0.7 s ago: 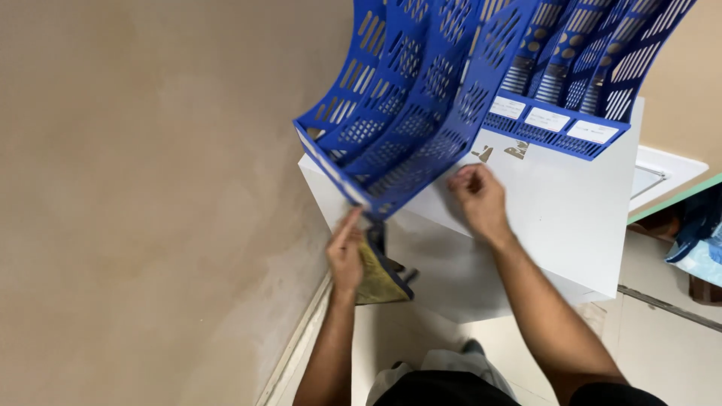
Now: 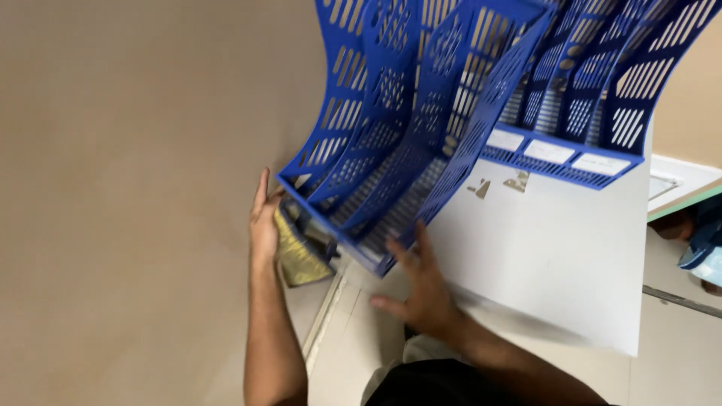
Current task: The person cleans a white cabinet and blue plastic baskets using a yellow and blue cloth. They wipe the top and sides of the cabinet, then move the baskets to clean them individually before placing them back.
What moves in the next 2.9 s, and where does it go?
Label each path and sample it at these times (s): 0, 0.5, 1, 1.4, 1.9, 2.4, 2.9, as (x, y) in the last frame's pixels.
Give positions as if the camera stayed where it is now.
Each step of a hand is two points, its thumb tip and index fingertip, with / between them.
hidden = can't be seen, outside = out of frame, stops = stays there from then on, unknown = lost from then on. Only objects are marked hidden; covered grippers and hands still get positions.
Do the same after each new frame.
blue plastic file basket: (404, 133) (403, 97) (412, 81) (419, 53) (428, 40) (429, 38) (413, 52)
yellow and blue cloth: (302, 250) (319, 237) (332, 214) (338, 186) (345, 170) (346, 171) (318, 204)
left hand: (274, 200)/(261, 171) (315, 189)/(320, 179) (349, 156)/(344, 150) (353, 128)/(349, 124) (360, 112)/(357, 110) (360, 111)/(357, 110) (323, 146)/(324, 143)
right hand: (375, 301)/(397, 237) (422, 224)/(445, 183) (457, 182)/(459, 172) (464, 156)/(461, 139) (474, 146)/(469, 131) (476, 142)/(470, 128) (423, 216)/(426, 192)

